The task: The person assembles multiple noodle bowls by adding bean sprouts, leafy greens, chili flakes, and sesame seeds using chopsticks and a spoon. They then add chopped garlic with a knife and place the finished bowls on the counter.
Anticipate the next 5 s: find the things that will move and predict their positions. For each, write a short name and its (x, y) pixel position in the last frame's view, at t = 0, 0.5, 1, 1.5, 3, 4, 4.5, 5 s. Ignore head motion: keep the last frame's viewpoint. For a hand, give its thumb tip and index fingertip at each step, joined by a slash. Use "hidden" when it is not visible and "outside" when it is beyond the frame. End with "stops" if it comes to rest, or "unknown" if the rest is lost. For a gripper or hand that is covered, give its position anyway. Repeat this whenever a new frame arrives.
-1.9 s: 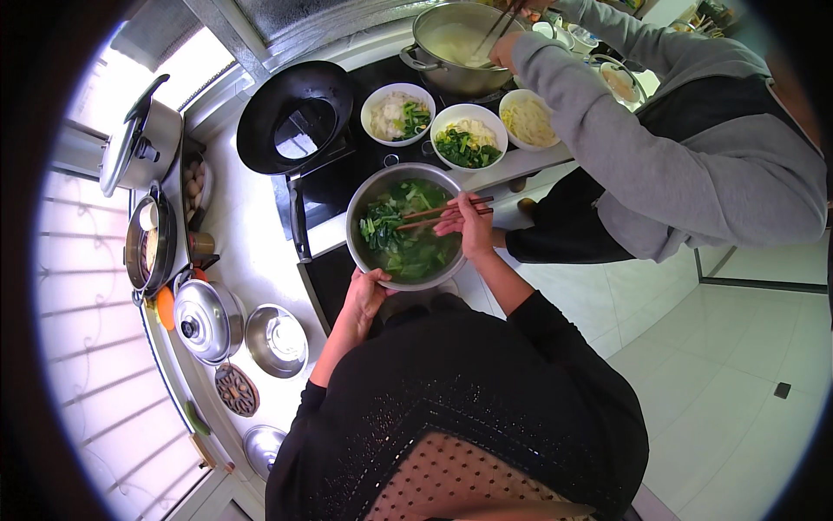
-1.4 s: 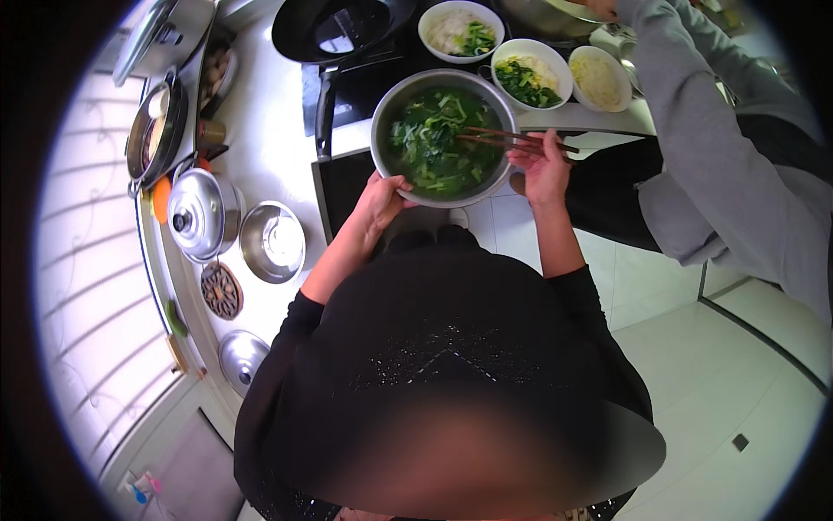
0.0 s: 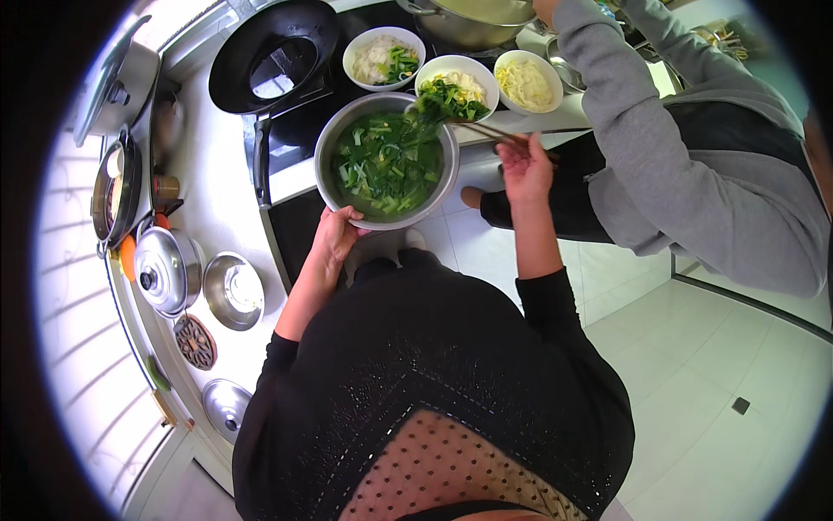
large steel bowl of leafy greens: (387, 162) (387, 158) (388, 160) (392, 161) (292, 351) (412, 339) (589, 323) (621, 334)
pair of brown wooden chopsticks: (492, 133) (546, 95) (559, 93) (570, 94) (317, 344) (431, 345) (591, 342) (621, 348)
small empty steel bowl: (233, 290) (233, 290) (233, 290) (233, 290) (233, 290) (545, 345) (638, 352) (649, 343)
left hand: (357, 214)/(356, 193) (357, 212)/(353, 192) (359, 210)/(356, 190) (361, 212)/(360, 191) (320, 399)/(307, 390) (400, 391)/(391, 373) (555, 356)/(554, 333) (589, 364)/(590, 343)
right hand: (539, 135)/(519, 136) (554, 84)/(547, 88) (568, 92)/(560, 92) (584, 100)/(577, 98) (266, 270)/(259, 261) (542, 338)/(543, 317) (624, 361)/(626, 348) (636, 353)/(637, 342)

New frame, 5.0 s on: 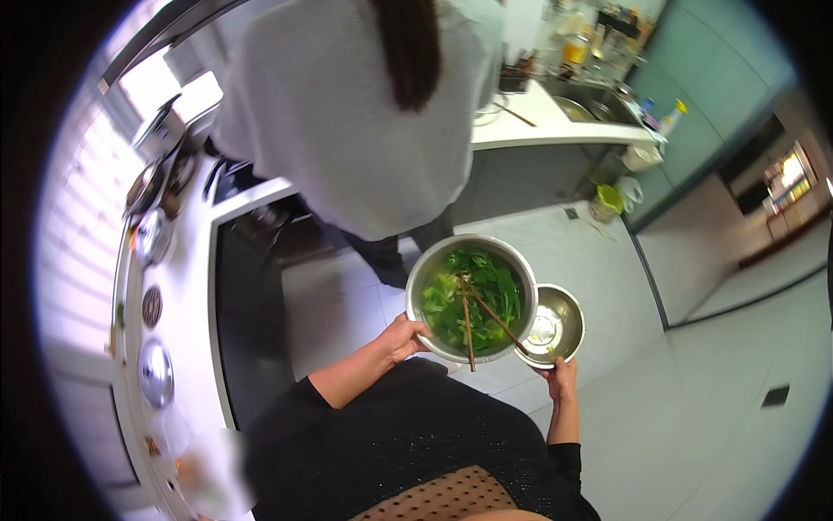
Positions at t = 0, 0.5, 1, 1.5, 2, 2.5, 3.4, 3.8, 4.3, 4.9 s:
large steel bowl of leafy greens: (471, 298) (334, 334) (205, 334) (168, 328) (173, 295) (195, 253) (234, 206) (248, 196) (253, 191) (253, 188)
pair of brown wooden chopsticks: (482, 319) (356, 342) (222, 335) (181, 321) (185, 288) (173, 250) (220, 177) (262, 163) (278, 165) (278, 177)
small empty steel bowl: (548, 326) (421, 324) (236, 286) (181, 281) (177, 290) (173, 299) stops
left hand: (428, 333)/(434, 314) (319, 384)/(315, 365) (207, 379)/(205, 370) (175, 362)/(174, 362) (178, 327)/(176, 331) (186, 292)/(188, 285) (215, 240)/(219, 233) (227, 228)/(231, 221) (232, 222)/(235, 216) (236, 218)/(238, 212)
right hand: (554, 359)/(553, 346) (454, 341)/(449, 327) (271, 297)/(267, 293) (201, 290)/(198, 288) (199, 267)/(193, 251) (186, 268)/(175, 264) (219, 177)/(219, 179) (260, 155)/(262, 161) (284, 147)/(280, 159) (286, 159)/(280, 171)

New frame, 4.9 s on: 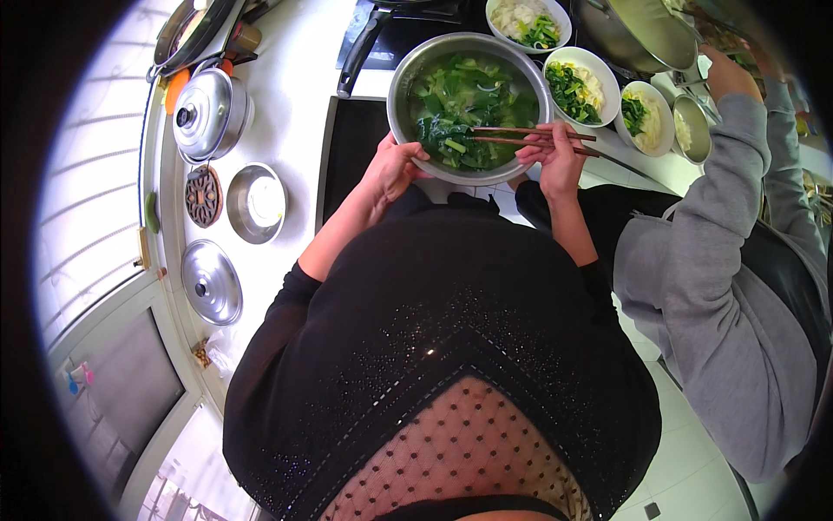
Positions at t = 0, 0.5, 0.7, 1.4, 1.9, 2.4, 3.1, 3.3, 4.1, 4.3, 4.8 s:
large steel bowl of leafy greens: (470, 109) (462, 100) (461, 92) (457, 87) (459, 83) (472, 82) (492, 91) (505, 88) (493, 93) (475, 101) (459, 110)
pair of brown wooden chopsticks: (534, 138) (550, 122) (579, 111) (568, 36) (622, 81) (551, 113) (573, 124) (618, 140) (656, 146) (666, 156) (667, 130)
left hand: (425, 153)/(423, 132) (412, 139)/(415, 119) (412, 132)/(415, 110) (409, 127)/(412, 102) (411, 123)/(414, 103) (421, 118)/(428, 99) (434, 122)/(444, 104) (443, 115)/(451, 97) (434, 126)/(438, 110) (414, 138)/(419, 118) (401, 150)/(406, 128)
right hand: (562, 123)/(539, 126) (587, 117)/(560, 114) (613, 107)/(586, 99) (576, 18)/(569, 25) (621, 56)/(603, 52) (578, 103)/(554, 100) (617, 132)/(590, 120) (657, 160)/(636, 142) (669, 139)/(661, 140) (682, 151)/(673, 151) (687, 120)/(675, 129)

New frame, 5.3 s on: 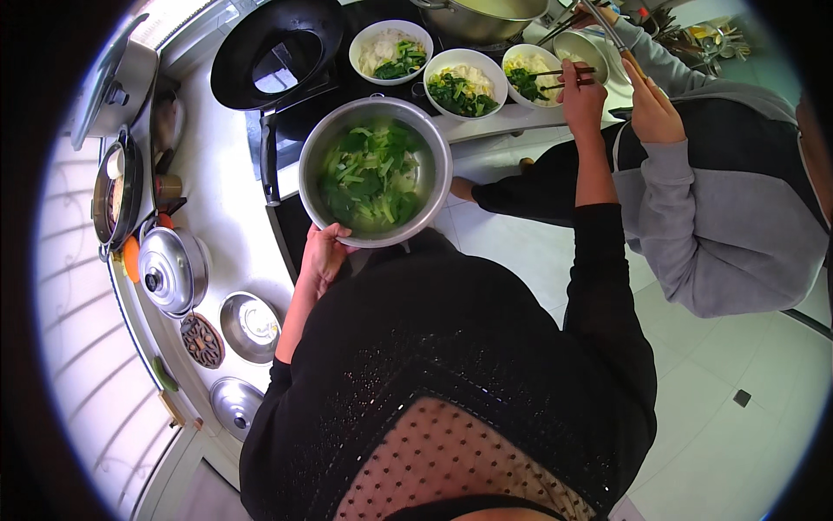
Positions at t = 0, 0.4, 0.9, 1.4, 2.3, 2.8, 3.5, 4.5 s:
large steel bowl of leafy greens: (375, 172) (378, 169) (380, 168) (342, 203) (256, 213) (245, 211) stops
pair of brown wooden chopsticks: (562, 78) (571, 78) (536, 120) (358, 220) (274, 207) (261, 211) stops
white bowl of noodles and greens: (391, 52) (391, 52) (391, 52) (391, 52) (391, 52) (391, 52) (393, 48) (332, 329)
left hand: (345, 230)/(340, 208) (349, 222)/(344, 202) (355, 223)/(349, 202) (344, 257)/(332, 240) (272, 257)/(266, 247) (250, 254)/(255, 246) (315, 264)/(317, 257) (347, 407)/(352, 406)
right hand: (568, 61)/(564, 72) (576, 61)/(571, 69) (550, 104)/(529, 101) (390, 242)/(360, 222) (394, 126)/(395, 121) (410, 70)/(404, 77) (406, 72)/(409, 69) (364, 301)/(351, 295)

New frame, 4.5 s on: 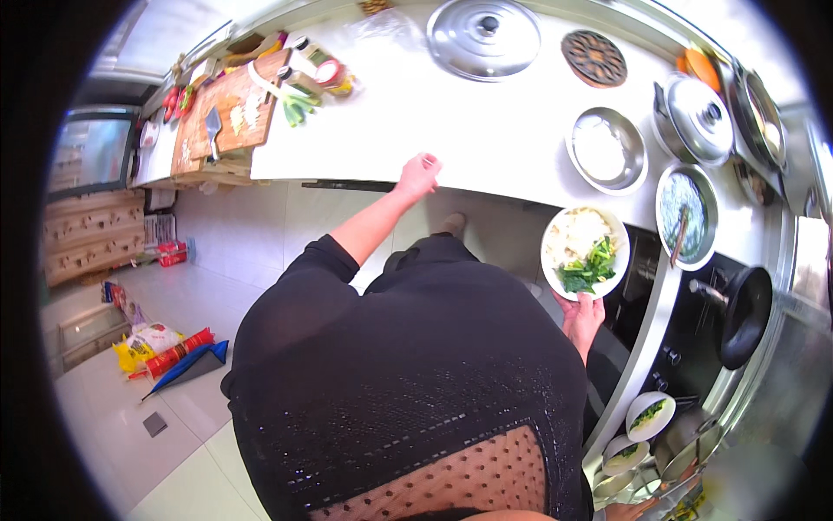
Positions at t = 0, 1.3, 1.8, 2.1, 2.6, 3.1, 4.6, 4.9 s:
white bowl of noodles and greens: (584, 253) (490, 129) stops
white bowl of noodles and greens: (649, 415) (649, 415) (648, 411) (647, 414) (629, 354) (418, 182) (336, 128) (336, 128)
smaller white bowl of noodles: (625, 455) (625, 455) (623, 449) (621, 449) (622, 413) (525, 250) (401, 119) (401, 119)
left hand: (440, 163)/(435, 166) (589, 273)/(594, 269) (639, 390)/(640, 387) (637, 391)/(646, 388) (604, 325)/(623, 317) (389, 204)/(401, 182) (316, 109)/(302, 94) (336, 99)/(327, 72)
right hand: (582, 291)/(587, 275) (608, 369)/(609, 370) (606, 442)/(607, 440) (605, 442)/(607, 443) (594, 419)/(613, 417) (517, 290)/(541, 270) (428, 125)/(417, 142) (423, 148)/(435, 132)

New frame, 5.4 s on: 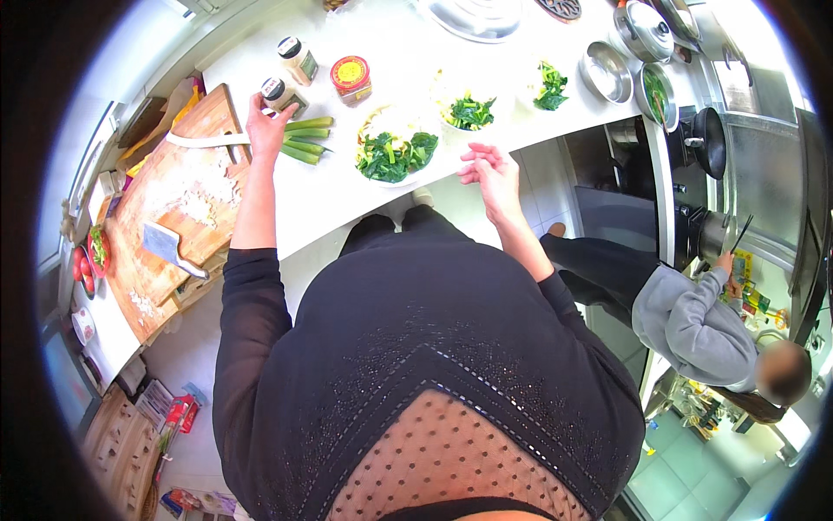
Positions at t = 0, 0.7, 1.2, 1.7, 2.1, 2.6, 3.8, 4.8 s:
glass jar of chili flakes: (351, 81) (351, 81) (330, 82) (340, 235) (344, 243) (309, 277) (593, 368) (647, 378)
red and yellow jar lid: (349, 72) (349, 72) (330, 69) (333, 239) hidden hidden hidden hidden
left hand: (295, 105)/(269, 93) (315, 181)/(294, 169) (302, 174)/(306, 161) (308, 198)/(329, 178) (307, 240)/(349, 216) (284, 262)/(318, 246) (610, 370)/(599, 383) (657, 375)/(651, 382)
right hand: (477, 159)/(470, 146) (351, 89)/(363, 49) (312, 90)/(326, 53) (331, 256)/(320, 226) (314, 174)/(298, 165) (326, 217)/(320, 204) (551, 402)/(560, 397) (637, 375)/(637, 374)

